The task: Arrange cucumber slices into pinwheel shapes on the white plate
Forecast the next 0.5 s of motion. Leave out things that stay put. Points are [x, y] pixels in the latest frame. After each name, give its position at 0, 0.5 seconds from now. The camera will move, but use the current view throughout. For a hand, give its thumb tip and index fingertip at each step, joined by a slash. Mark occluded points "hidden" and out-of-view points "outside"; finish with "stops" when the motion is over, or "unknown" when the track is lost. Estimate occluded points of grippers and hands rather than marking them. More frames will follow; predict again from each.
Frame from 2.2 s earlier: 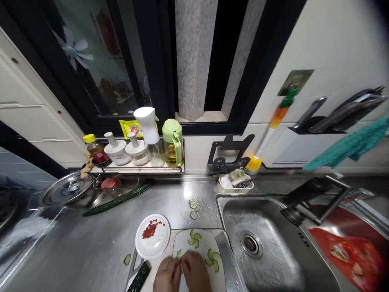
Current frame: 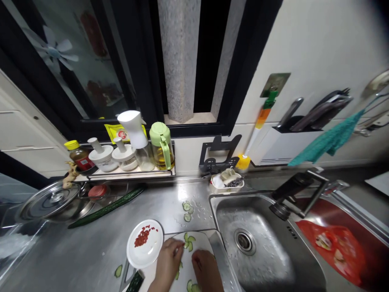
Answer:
right hand: [197, 259]/[192, 262] [197, 252]/[189, 242]

